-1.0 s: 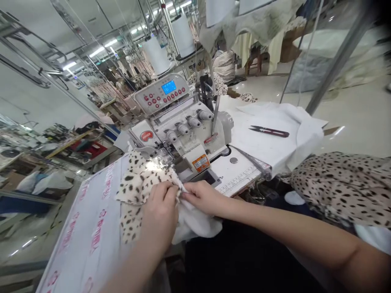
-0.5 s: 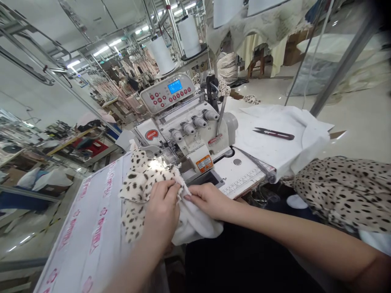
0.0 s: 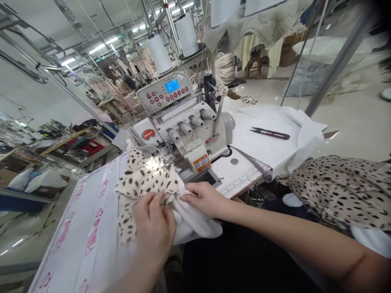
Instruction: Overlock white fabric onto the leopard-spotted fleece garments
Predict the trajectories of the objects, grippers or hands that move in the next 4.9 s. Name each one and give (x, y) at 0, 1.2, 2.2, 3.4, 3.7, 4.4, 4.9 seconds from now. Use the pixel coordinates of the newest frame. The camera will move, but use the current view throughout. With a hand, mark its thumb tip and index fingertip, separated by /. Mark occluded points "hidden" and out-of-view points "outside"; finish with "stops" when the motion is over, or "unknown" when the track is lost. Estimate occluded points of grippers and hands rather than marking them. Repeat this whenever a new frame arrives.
left hand: (164, 205)/(163, 192) (177, 193)/(176, 196) (168, 217)/(162, 213) (174, 204)/(178, 194) (173, 192)/(174, 184) (173, 202)/(174, 189) (171, 193)/(172, 186)
right hand: (182, 197)/(193, 201) (181, 200)/(192, 204) (190, 207)/(192, 212) (184, 206)/(189, 214) (180, 195)/(188, 203) (183, 205)/(190, 212) (180, 201)/(189, 208)

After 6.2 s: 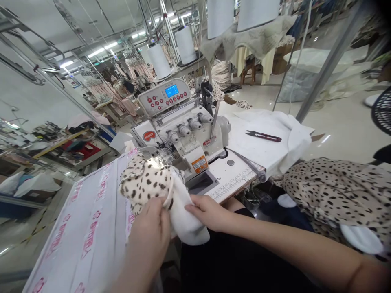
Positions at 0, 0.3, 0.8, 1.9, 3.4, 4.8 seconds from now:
leopard-spotted fleece garment with white lining: (159, 190) (158, 191) (153, 191) (156, 192) (155, 210) (162, 207)
left hand: (162, 209)/(169, 208) (177, 202)/(175, 190) (173, 199)/(178, 189) (174, 187)/(173, 174) (172, 210)/(178, 201) (165, 198)/(163, 179)
right hand: (187, 208)/(193, 212) (185, 210)/(189, 217) (185, 211)/(192, 216) (182, 200)/(193, 205) (180, 210)/(191, 217) (188, 211)/(198, 212)

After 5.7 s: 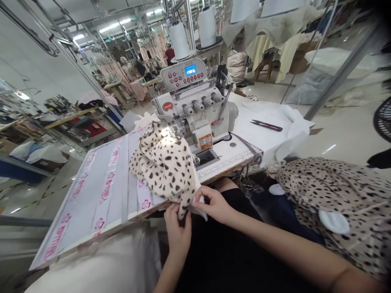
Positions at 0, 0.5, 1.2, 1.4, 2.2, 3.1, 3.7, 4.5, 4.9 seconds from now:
leopard-spotted fleece garment with white lining: (165, 166) (170, 178) (175, 178) (175, 178) (174, 176) (179, 181) (173, 184) (169, 175) (165, 159)
left hand: (187, 213)/(182, 206) (198, 235)/(208, 223) (207, 247)/(220, 242) (212, 251)/(224, 249) (214, 250)/(221, 246) (182, 213)/(193, 211) (152, 195)/(156, 187) (155, 185)/(148, 184) (145, 163)/(141, 164)
right hand: (194, 203)/(199, 203) (211, 233)/(211, 227) (226, 247)/(226, 254) (227, 250)/(229, 261) (236, 223)/(228, 257) (236, 258)/(225, 261) (243, 252)/(238, 260) (224, 218)/(227, 223) (214, 190)/(210, 198)

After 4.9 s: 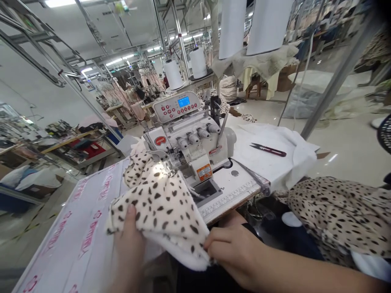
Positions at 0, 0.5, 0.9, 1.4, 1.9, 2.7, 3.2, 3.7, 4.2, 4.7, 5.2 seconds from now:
leopard-spotted fleece garment with white lining: (158, 203) (149, 183) (146, 179) (143, 186) (140, 186) (140, 183) (133, 182) (129, 169) (140, 203) (154, 253) outside
right hand: (219, 253)/(216, 265) (197, 207)/(192, 213) (188, 195)/(182, 197) (189, 198)/(186, 198) (187, 196)/(183, 199) (193, 201)/(188, 207) (182, 181)/(180, 187) (204, 196)/(204, 200) (195, 205)/(195, 211) (220, 268)/(228, 279) outside

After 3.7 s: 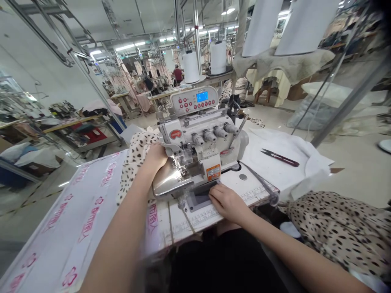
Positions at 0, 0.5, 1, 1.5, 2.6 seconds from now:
leopard-spotted fleece garment with white lining: (137, 159) (150, 195) (160, 247) outside outside
left hand: (167, 150)/(170, 152) (170, 255)/(182, 229) (205, 286)/(217, 262) (189, 259)/(187, 254) outside
right hand: (211, 196)/(210, 199) (205, 204)/(202, 210) (226, 271)/(233, 282) outside outside

